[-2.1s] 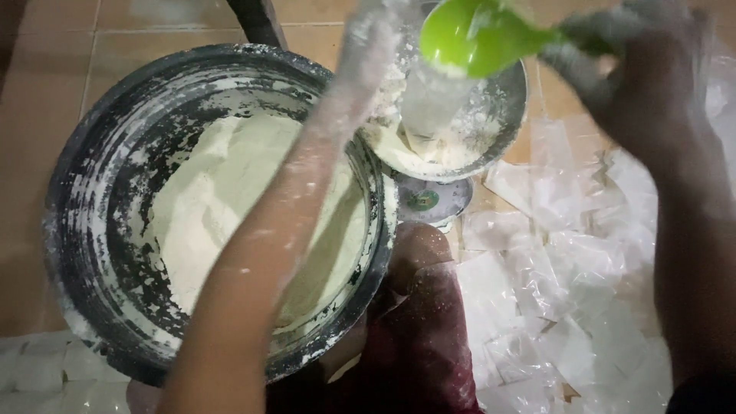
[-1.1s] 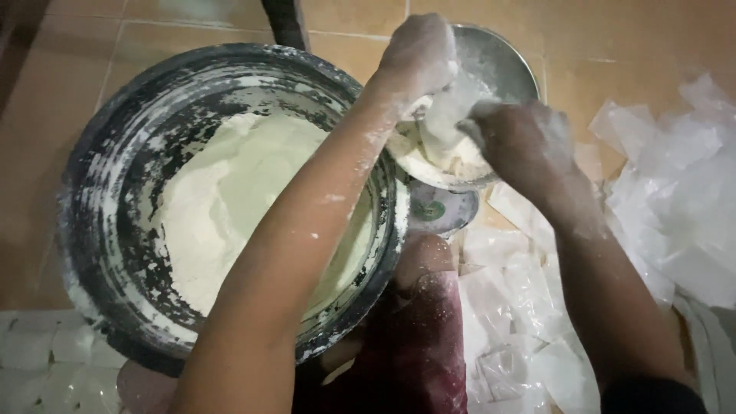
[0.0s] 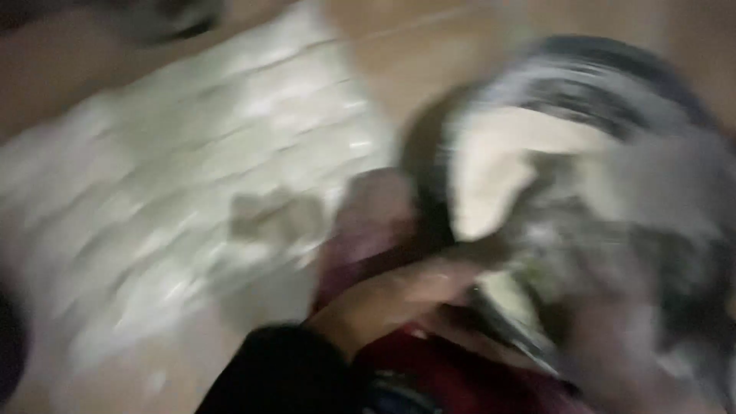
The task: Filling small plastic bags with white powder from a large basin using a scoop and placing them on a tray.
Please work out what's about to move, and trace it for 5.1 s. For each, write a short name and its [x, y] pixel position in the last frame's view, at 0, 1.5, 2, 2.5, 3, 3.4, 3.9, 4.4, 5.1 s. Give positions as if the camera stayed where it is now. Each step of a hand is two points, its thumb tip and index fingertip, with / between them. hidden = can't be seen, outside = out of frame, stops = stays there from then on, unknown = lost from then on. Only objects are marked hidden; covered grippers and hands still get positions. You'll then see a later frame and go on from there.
small clear plastic bag: hidden hidden hidden outside outside outside [682, 388] [635, 232] [623, 190]
left hand: [561, 210]/[569, 172] [203, 183]/[215, 173] [606, 399]/[646, 399] outside outside outside [673, 361]/[683, 328] [658, 222]/[642, 208] [619, 166]/[623, 151]
right hand: [561, 254]/[577, 214] [454, 375]/[452, 357] outside outside outside outside outside/[703, 413] [687, 248]/[721, 254] [666, 193]/[646, 204]

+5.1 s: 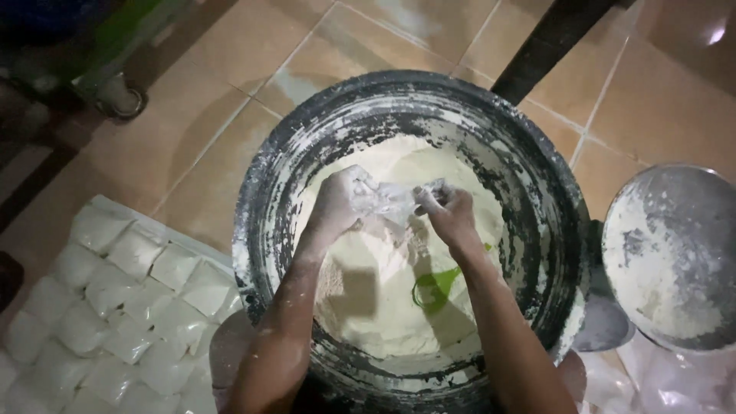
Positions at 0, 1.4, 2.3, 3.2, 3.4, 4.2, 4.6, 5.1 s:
green plastic scoop: [444, 282] [448, 282] [448, 258] [458, 261] [463, 263] [474, 267] [418, 288] [456, 257]
small clear plastic bag: [393, 207] [390, 215] [392, 235] [418, 248] [430, 255] [411, 239] [411, 240] [411, 254]
left hand: [376, 194]/[370, 182] [372, 192]/[375, 202] [391, 208]/[387, 214] [422, 240]/[425, 237] [427, 236]/[423, 245] [404, 218]/[403, 224] [394, 220]/[392, 226] [405, 234]/[407, 238]
right hand: [416, 191]/[418, 202] [462, 268]/[465, 264] [460, 274]/[460, 261] [472, 275]/[470, 272] [468, 250]/[474, 264] [495, 266]/[500, 267] [423, 305]/[427, 292] [469, 275]/[467, 264]

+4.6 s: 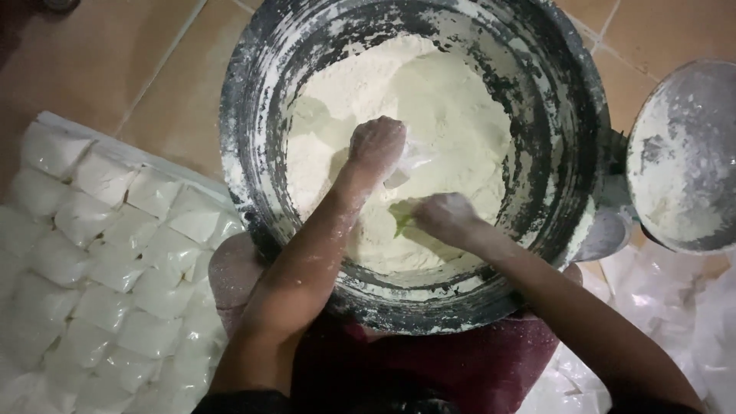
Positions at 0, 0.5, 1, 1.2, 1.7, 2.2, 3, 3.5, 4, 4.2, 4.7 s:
green plastic scoop: [411, 212] [457, 174] [449, 191] [446, 197] [439, 212] [437, 207] stops
small clear plastic bag: [408, 159] [411, 170] [411, 172] [412, 173] [412, 175] [407, 165] [410, 154] [403, 166] [554, 156] [634, 162] [613, 149]
left hand: [390, 137]/[387, 145] [405, 150]/[407, 156] [413, 146]/[422, 155] [414, 135]/[411, 149] [403, 150]/[402, 157] [406, 134]/[405, 139] [407, 150]/[397, 152] [415, 160]/[404, 164] [688, 141]/[656, 160] outside [717, 123]/[729, 119]
right hand: [418, 227]/[422, 214] [476, 189]/[473, 179] [415, 157]/[428, 175] [425, 156]/[429, 168] [433, 204]/[440, 186] [437, 171]/[446, 182] [476, 177]/[470, 163] [423, 205]/[430, 199] [646, 222]/[662, 207] outside [719, 207]/outside

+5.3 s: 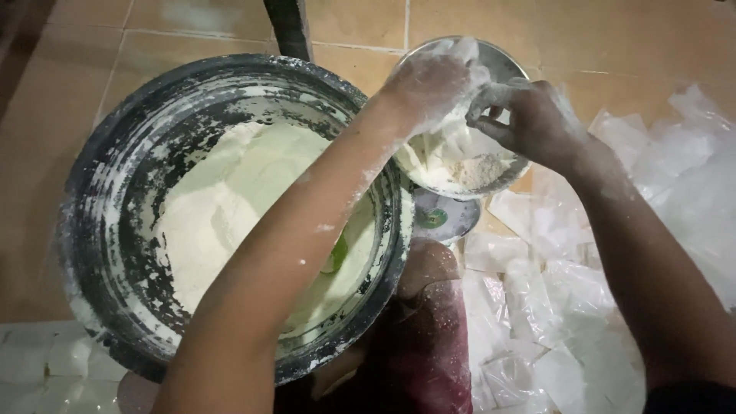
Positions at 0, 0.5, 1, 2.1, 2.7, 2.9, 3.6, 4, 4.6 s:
green plastic scoop: [336, 253] [336, 253] [336, 253] [336, 253] [342, 233] [353, 234] [346, 184] [525, 40] [374, 176]
small clear plastic bag: [460, 129] [484, 158] [444, 124] [453, 119] [456, 100] stops
left hand: [450, 81]/[470, 73] [513, 125]/[506, 126] [460, 73]/[454, 79] [420, 98]/[434, 100] [247, 226]/[250, 209] [249, 218]/[253, 206] [259, 172]/[252, 151] [428, 36]/[437, 13] [424, 41]/[439, 27]
right hand: [486, 122]/[484, 115] [534, 141]/[533, 126] [504, 117]/[507, 117] [508, 106]/[477, 95] [338, 219]/[332, 216] [352, 213]/[354, 209] [385, 188]/[380, 178] [574, 55]/[580, 35] unknown

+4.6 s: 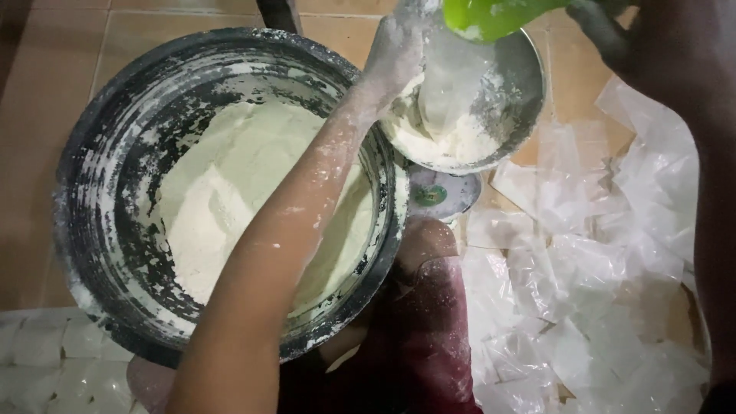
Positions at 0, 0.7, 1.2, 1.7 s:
green plastic scoop: [374, 161] [333, 202] stops
small clear plastic bag: [452, 83] [453, 78] [451, 79] [293, 91]
left hand: [415, 13]/outside [442, 34]/[437, 35] [420, 35]/[429, 42] [237, 150]/[276, 151]

